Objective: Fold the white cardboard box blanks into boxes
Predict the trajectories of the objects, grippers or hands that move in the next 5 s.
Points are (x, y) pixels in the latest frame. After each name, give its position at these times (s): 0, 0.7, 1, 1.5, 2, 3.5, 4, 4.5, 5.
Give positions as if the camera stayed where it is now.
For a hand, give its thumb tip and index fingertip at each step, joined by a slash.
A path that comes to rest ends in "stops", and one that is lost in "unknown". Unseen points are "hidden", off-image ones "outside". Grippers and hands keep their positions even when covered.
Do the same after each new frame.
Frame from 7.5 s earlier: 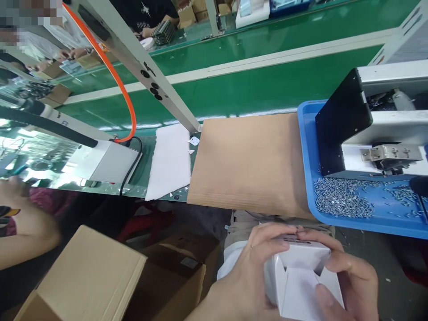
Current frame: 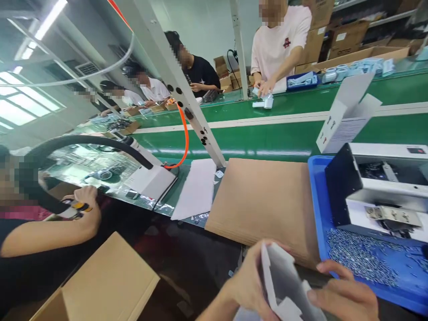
white cardboard box: (286, 287) (298, 279) (307, 281) (305, 292) (300, 293) (299, 294) (307, 297) (297, 298) (298, 306)
left hand: outside/(279, 257) outside/(264, 221) (294, 316)/(282, 253) (295, 287)/(303, 263) (289, 278)/(291, 258) (297, 278)/(299, 266) outside/(294, 256) outside/(292, 284) outside/(293, 306)
right hand: (302, 311)/(304, 286) (323, 306)/(308, 273) (320, 288)/(324, 241) unknown

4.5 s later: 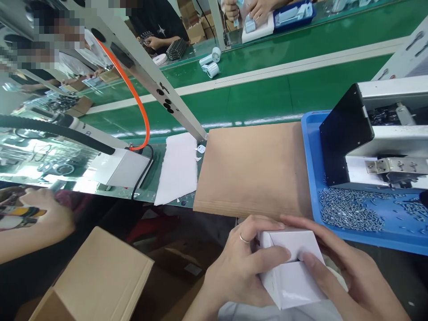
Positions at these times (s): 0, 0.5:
left hand: (294, 288)/(287, 257) (300, 296)/(287, 274)

